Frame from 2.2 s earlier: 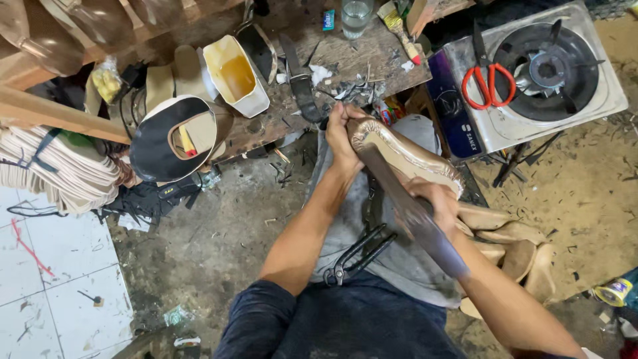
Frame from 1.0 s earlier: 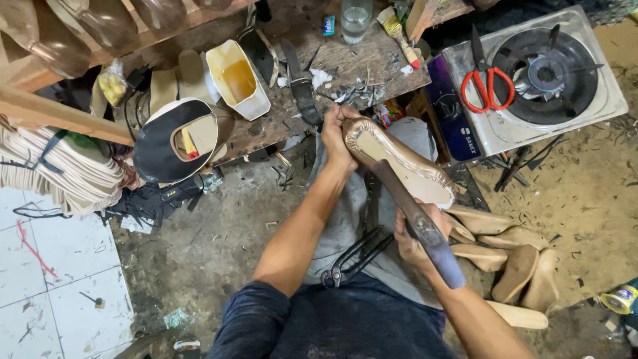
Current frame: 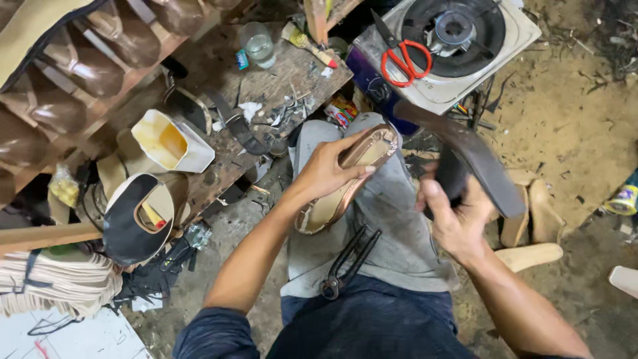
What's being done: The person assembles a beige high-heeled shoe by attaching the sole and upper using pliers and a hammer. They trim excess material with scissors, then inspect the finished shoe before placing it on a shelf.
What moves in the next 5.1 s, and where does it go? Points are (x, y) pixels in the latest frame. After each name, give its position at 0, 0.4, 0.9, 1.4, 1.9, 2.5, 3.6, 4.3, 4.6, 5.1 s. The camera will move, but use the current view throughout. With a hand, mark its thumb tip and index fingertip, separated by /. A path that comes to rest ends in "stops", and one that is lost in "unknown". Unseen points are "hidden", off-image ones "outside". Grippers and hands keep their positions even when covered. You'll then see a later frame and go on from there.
bronze shoe on a last: (347, 179) (348, 187) (345, 189) (341, 190) (344, 189) (341, 189) (350, 193) (374, 180) (358, 211) (357, 228)
black-handled cobbler's hammer: (464, 158) (419, 171) (445, 198) (388, 175) (479, 182) (443, 169) (422, 257) (409, 294) stops
left hand: (372, 171)/(368, 131) (376, 178)/(372, 139) (369, 177)/(362, 143) (363, 175)/(358, 140) (363, 172)/(356, 140) (360, 172)/(351, 141) (369, 174)/(348, 136) (390, 227)/(364, 146) (386, 251)/(342, 180) (383, 277)/(335, 213)
right hand: (432, 186)/(435, 178) (411, 192)/(421, 188) (406, 200)/(413, 187) (391, 198)/(403, 185) (426, 186)/(427, 180) (415, 182)/(412, 189) (420, 264)/(419, 248) (383, 201)/(394, 158) (371, 230)/(377, 195) (372, 247)/(379, 219)

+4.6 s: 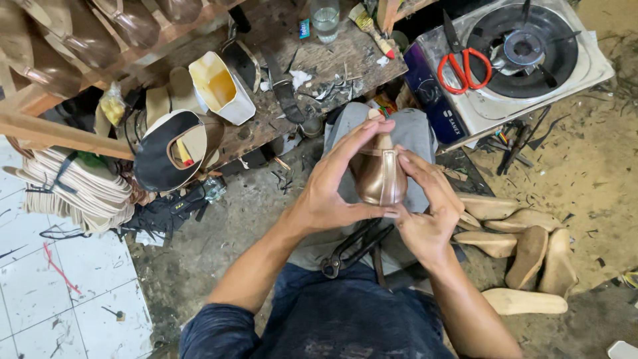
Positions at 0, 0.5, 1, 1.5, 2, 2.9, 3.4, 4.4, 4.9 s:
bronze shoe on a last: (379, 170) (371, 190) (345, 152) (362, 106) (369, 114) (333, 118) (333, 147) (390, 174) (395, 179)
black metal pincers: (354, 249) (354, 249) (354, 249) (335, 246) (377, 188) (332, 67) (341, 80) stops
left hand: (394, 215)/(375, 124) (383, 244)/(357, 160) (298, 157)/(314, 115) (373, 110)/(363, 79) (382, 132)/(373, 97) (345, 127)/(330, 100) (312, 135)/(329, 109) (367, 118)/(390, 119) (355, 125)/(397, 122)
right hand: (384, 197)/(402, 160) (379, 216)/(395, 188) (396, 200)/(390, 185) (344, 261)/(342, 245) (385, 190)/(372, 193) (339, 83)/(338, 68) (380, 157)/(369, 139) (370, 241)/(415, 212) (368, 243)/(415, 220)

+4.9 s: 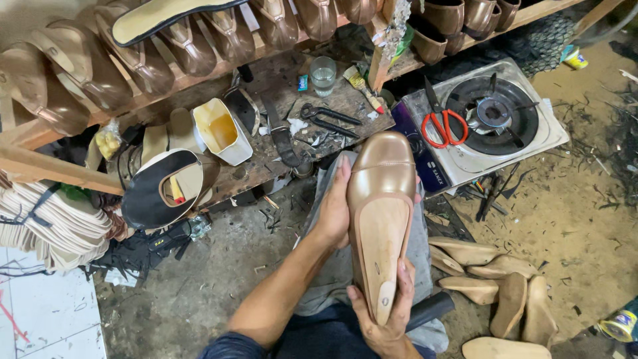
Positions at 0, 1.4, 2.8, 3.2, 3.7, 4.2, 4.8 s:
bronze shoe on a last: (382, 219) (389, 204) (396, 206) (395, 207) (417, 215) (406, 211) (406, 209)
left hand: (342, 162)/(383, 161) (343, 157)/(365, 144) (363, 170)/(413, 173) (366, 175)/(406, 179) (358, 168)/(375, 136) (386, 179)/(377, 137) (358, 165)/(395, 155)
right hand: (352, 289)/(403, 264) (430, 259)/(392, 259) (397, 266)/(402, 247) (391, 276)/(398, 251) (437, 288)/(410, 243) (427, 266)/(411, 277) (415, 277)/(392, 250)

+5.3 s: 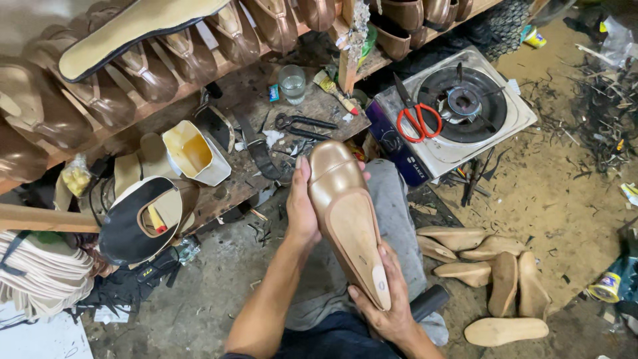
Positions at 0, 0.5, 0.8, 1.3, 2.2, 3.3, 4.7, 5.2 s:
bronze shoe on a last: (349, 219) (381, 161) (332, 132) (239, 136) (228, 92) outside (3, 56) (42, 97)
black and beige insole: (140, 28) (140, 28) (140, 28) (140, 28) (140, 28) (140, 28) (140, 28) (312, 83)
left hand: (299, 166)/(340, 160) (365, 230)/(351, 179) (349, 221)/(317, 176) (286, 211)/(260, 195) (275, 233)/(198, 201) (322, 231)/(328, 212) (77, 79)/(29, 52) (283, 160)/(278, 145)
right hand: (354, 288)/(382, 248) (380, 237)/(407, 203) (333, 243)/(361, 179) (344, 221)/(339, 190) (261, 236)/(277, 147) outside (339, 231)/(329, 216) (354, 224)/(350, 205)

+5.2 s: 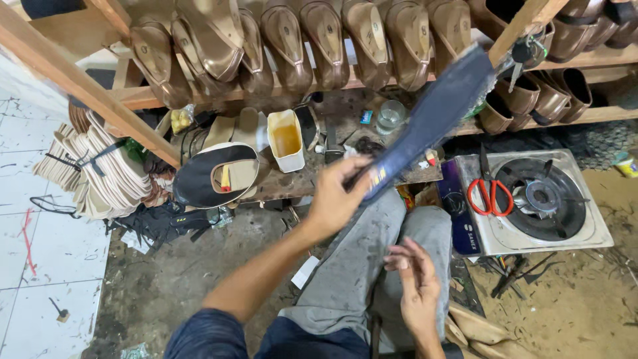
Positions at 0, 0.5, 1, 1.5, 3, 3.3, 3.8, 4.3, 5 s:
black and beige insole: (427, 125) (410, 233) (418, 266) (475, 306) (434, 306) (396, 278) (385, 201) hidden hidden
wooden shoe last: (477, 324) (477, 324) (477, 324) (477, 324) outside (446, 340) (392, 270) (397, 207) (400, 205)
left hand: (372, 177)/(372, 162) (405, 219)/(419, 201) (426, 230)/(457, 252) (501, 269)/(528, 307) (460, 272)/(486, 305) (407, 247)/(439, 266) (371, 245)/(413, 236) (381, 162)/(425, 176) (386, 161)/(432, 174)
right hand: (402, 261)/(405, 242) (383, 288)/(383, 276) (459, 295)/(449, 293) (442, 337)/(440, 332) outside/(567, 344) outside/(452, 312) (400, 310)/(422, 272) (410, 292)/(430, 257) (404, 281)/(430, 251)

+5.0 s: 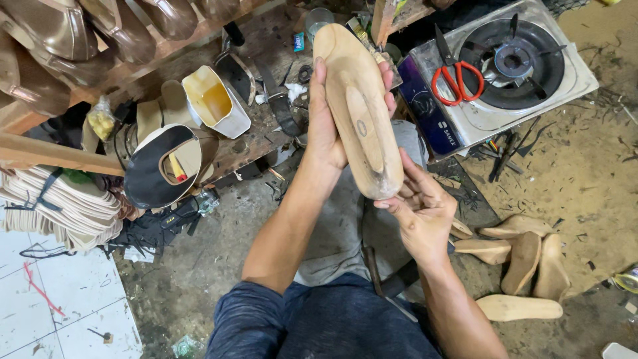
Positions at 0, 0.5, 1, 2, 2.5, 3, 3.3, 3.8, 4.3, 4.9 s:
black and beige insole: hidden (345, 71) (349, 95) (383, 138) (373, 142) (366, 134) (357, 125) (354, 126) (355, 128) (360, 129)
wooden shoe last: (359, 112) (367, 150) (375, 168) (412, 154) (396, 163) stops
left hand: (315, 60)/(377, 57) (317, 102)/(381, 89) (326, 119)/(391, 107) (399, 122)/(407, 90) (368, 150)/(369, 141) (358, 142)/(356, 133) (354, 135)/(350, 123) (354, 141)/(350, 124) stops
right hand: (382, 194)/(402, 150) (387, 234)/(382, 187) (389, 249)/(382, 199) (414, 191)/(399, 143) (396, 184)/(377, 149) (314, 72)/(309, 70) (301, 81)/(306, 71) (300, 65)/(297, 63) (293, 89)/(287, 87) (314, 95)/(311, 92)

